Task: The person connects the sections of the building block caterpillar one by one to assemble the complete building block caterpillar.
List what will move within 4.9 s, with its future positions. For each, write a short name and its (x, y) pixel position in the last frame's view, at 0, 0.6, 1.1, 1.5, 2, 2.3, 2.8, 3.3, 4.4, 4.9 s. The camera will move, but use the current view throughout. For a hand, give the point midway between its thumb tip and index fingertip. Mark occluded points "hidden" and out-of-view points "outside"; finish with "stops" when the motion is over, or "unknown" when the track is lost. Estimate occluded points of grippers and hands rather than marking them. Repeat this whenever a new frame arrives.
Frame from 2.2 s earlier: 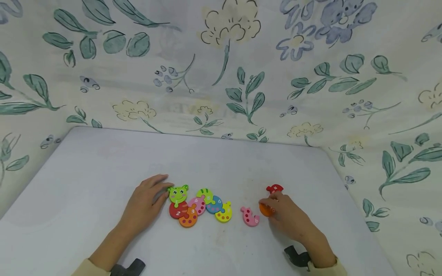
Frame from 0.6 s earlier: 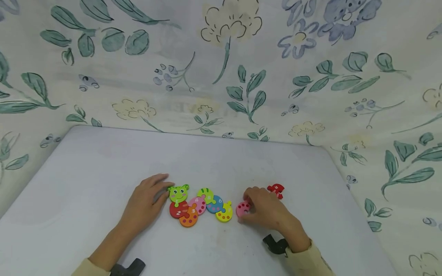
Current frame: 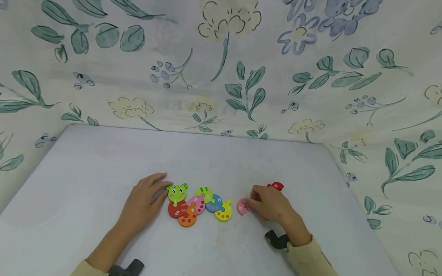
right hand: (244, 204) (245, 205) (247, 204) (246, 204) (247, 204) (248, 204) (249, 204) (249, 203) (273, 189) (269, 194)

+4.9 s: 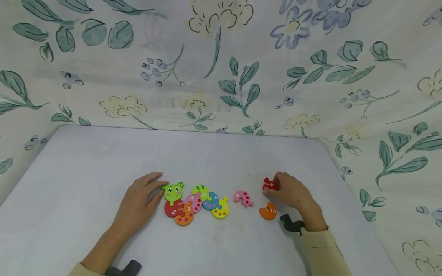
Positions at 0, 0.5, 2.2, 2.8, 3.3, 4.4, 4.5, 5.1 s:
red striped caterpillar piece: (270, 185) (267, 191) (260, 195) (260, 195) (258, 196) (252, 201) stops
right hand: (265, 191) (265, 192) (258, 194) (255, 194) (253, 196) (248, 199) stops

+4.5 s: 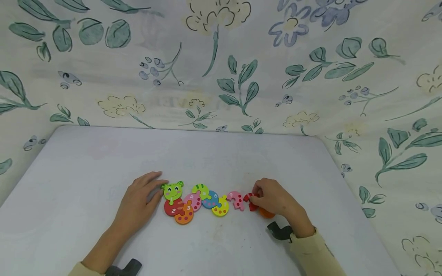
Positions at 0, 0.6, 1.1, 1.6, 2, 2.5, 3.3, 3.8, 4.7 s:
pink dotted caterpillar piece: (236, 199) (236, 199) (236, 199) (236, 199) (236, 199) hidden hidden (240, 183) (240, 182)
red striped caterpillar piece: (251, 200) (252, 200) (250, 202) (249, 197) (240, 191) (233, 199) (227, 196) stops
right hand: (247, 198) (249, 198) (246, 195) (242, 200) (237, 188) (232, 196) (225, 190) (233, 183) (235, 186)

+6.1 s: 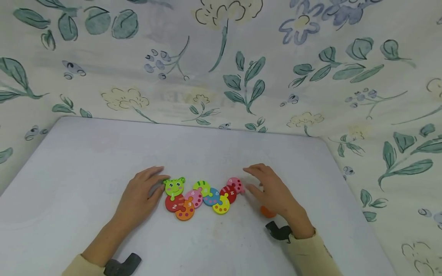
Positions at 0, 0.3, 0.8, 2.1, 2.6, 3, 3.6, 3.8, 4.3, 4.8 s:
orange caterpillar tail piece: (269, 211) (269, 211) (267, 209) (245, 193) stops
right hand: (240, 180) (253, 192) (259, 210) (242, 190) (240, 193) (239, 195) stops

